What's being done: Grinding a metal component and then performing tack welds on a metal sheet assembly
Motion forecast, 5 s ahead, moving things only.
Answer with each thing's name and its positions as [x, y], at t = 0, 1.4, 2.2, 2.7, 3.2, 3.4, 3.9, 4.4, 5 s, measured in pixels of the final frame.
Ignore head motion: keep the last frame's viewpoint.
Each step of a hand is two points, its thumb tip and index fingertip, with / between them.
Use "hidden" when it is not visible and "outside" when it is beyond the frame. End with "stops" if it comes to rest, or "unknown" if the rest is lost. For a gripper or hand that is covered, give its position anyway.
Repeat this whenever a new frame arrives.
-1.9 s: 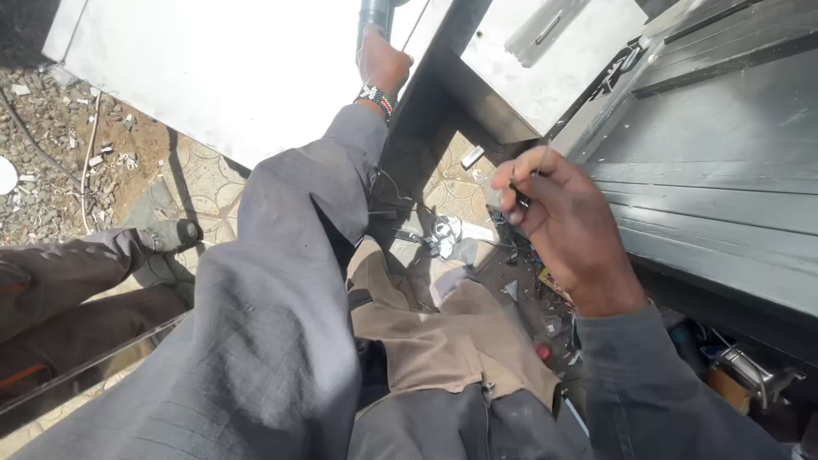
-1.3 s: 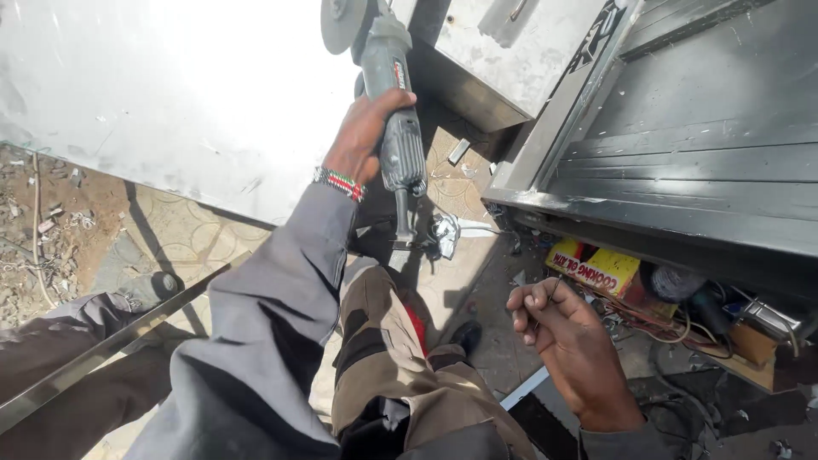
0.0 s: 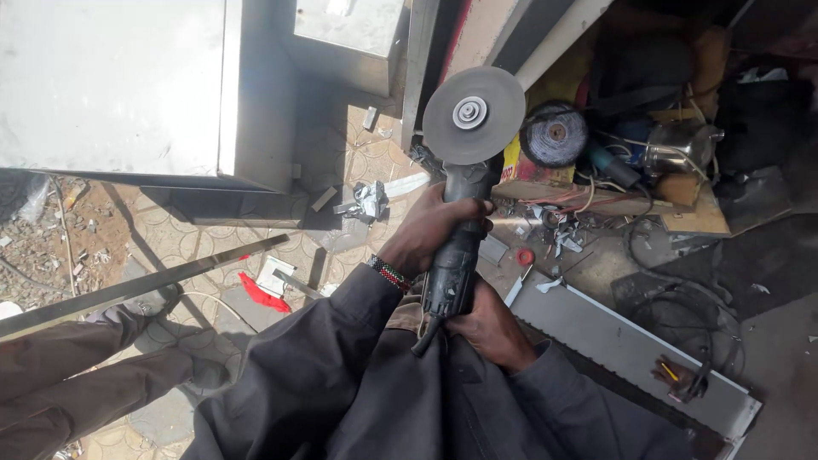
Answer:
angle grinder with cutting disc: [465, 192] [510, 227] [508, 215] [501, 219] [498, 224] [499, 221] [493, 220] [485, 224] [485, 223]
thin metal drill bit: hidden [588, 217] [574, 203] [560, 207] [568, 217] [563, 214] [554, 213] [546, 214] [550, 221]
left hand: [496, 208]/[478, 199] [541, 252]/[498, 226] [537, 240]/[493, 216] [532, 244]/[492, 223] [531, 249]/[490, 229] [532, 253]/[490, 232] [525, 252]/[485, 232] [514, 248]/[476, 229] [524, 236]/[482, 228]
right hand: [432, 320]/[436, 273] [588, 228]/[592, 228] [577, 219]/[573, 218] [570, 222]/[561, 220] [577, 235]/[580, 228] [572, 236]/[568, 228] [563, 238]/[555, 229] [558, 238]/[546, 229] [558, 241]/[557, 233]

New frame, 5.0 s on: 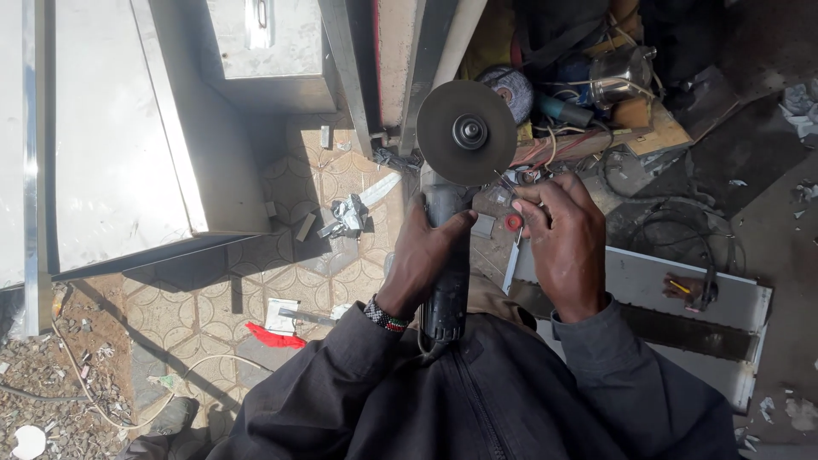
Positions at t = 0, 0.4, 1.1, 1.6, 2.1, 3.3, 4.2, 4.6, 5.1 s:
left hand: [486, 207]/[449, 211] [497, 218]/[453, 210] [491, 221]/[454, 217] [489, 222]/[454, 216] [488, 222]/[453, 219] [490, 227]/[454, 224] [489, 222]/[449, 214] [480, 224]/[442, 217] [479, 226]/[441, 219]

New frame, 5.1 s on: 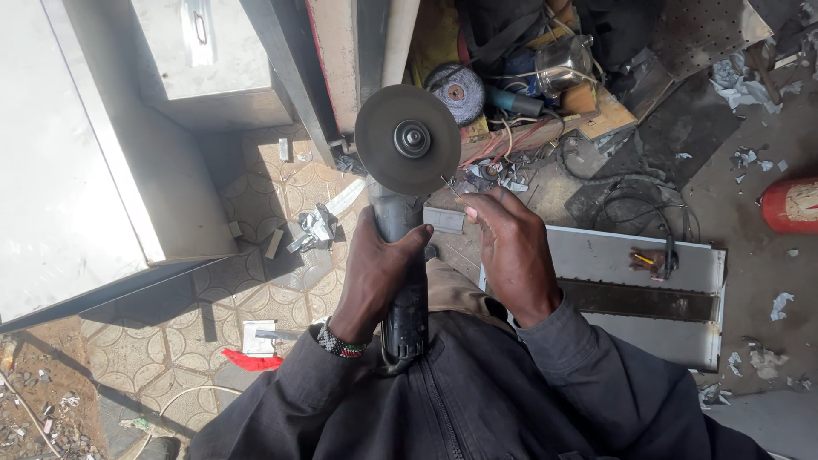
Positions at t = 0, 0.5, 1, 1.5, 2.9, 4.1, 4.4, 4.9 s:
thin metal drill bit: [454, 192] [467, 189] [465, 191] [462, 200] [458, 199] [460, 204] [461, 202] [471, 197]
right hand: [473, 209]/[459, 201] [474, 210]/[475, 201] [474, 204]/[479, 201] [474, 212]/[473, 213] [481, 214]/[464, 215] [475, 222]/[466, 219] [481, 221]/[466, 212] [481, 217]/[487, 191]

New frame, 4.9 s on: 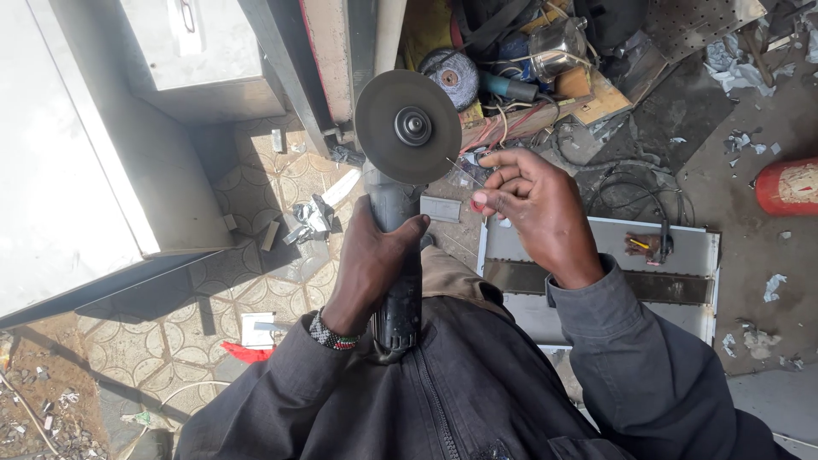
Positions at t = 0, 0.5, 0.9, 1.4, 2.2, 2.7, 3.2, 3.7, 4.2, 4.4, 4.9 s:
thin metal drill bit: [467, 174] [466, 166] [456, 173] [463, 179] [469, 177] [464, 182] [464, 184] [487, 172] [474, 173] [475, 172] [465, 177]
left hand: [428, 218]/[391, 215] [429, 217]/[392, 213] [429, 217]/[392, 212] [435, 217]/[397, 212] [436, 217]/[397, 213] [434, 217]/[385, 199] [435, 217]/[392, 206] [441, 218]/[400, 213] stops
right hand: [477, 194]/[482, 168] [482, 179]/[484, 175] [482, 187]/[468, 189] [484, 186]/[482, 179] [486, 188]/[482, 184] [482, 197]/[474, 193] [484, 201]/[473, 196] [500, 185]/[497, 170] [492, 181]/[488, 179] [497, 187]/[488, 185] [487, 195]/[473, 190]

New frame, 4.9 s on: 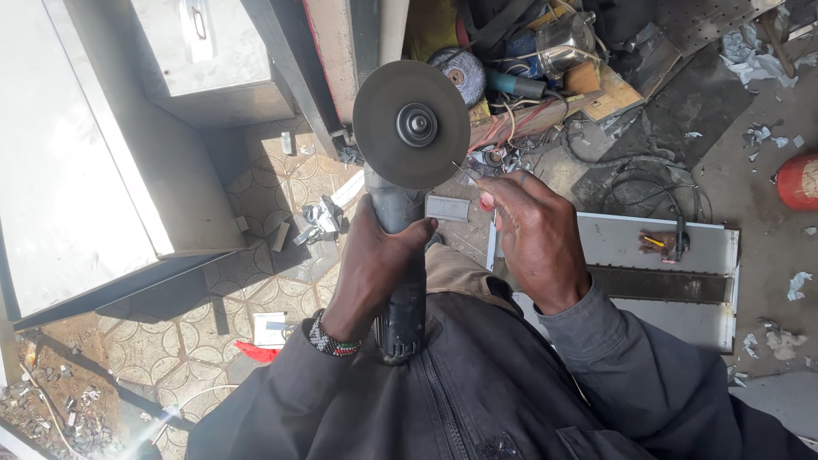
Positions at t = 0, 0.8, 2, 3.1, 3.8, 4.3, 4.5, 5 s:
angle grinder with cutting disc: [399, 207] [399, 207] [393, 204] [380, 192] stops
thin metal drill bit: [467, 174] [480, 174] [478, 168] [449, 167] [468, 168] [449, 169] [449, 166] [442, 164]
left hand: [440, 218]/[400, 211] [440, 217]/[400, 208] [440, 202]/[398, 204] [415, 199]/[384, 184] [422, 192]/[379, 186] stops
right hand: [489, 191]/[475, 186] [492, 183]/[497, 175] [487, 174]/[494, 164] [479, 197]/[460, 182] [473, 183]/[479, 161] [462, 180]/[458, 179] [461, 180]/[455, 181] [463, 186]/[446, 178]

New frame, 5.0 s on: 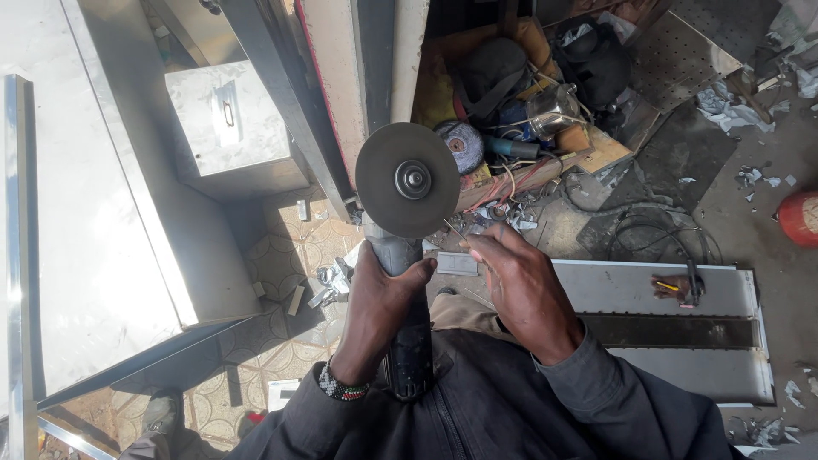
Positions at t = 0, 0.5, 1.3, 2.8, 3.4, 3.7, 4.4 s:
right hand: [477, 251]/[460, 245] [480, 237]/[480, 229] [477, 248]/[472, 248] [480, 249]/[466, 249] [477, 246]/[494, 243] [478, 246]/[489, 246] [474, 250]/[469, 248]

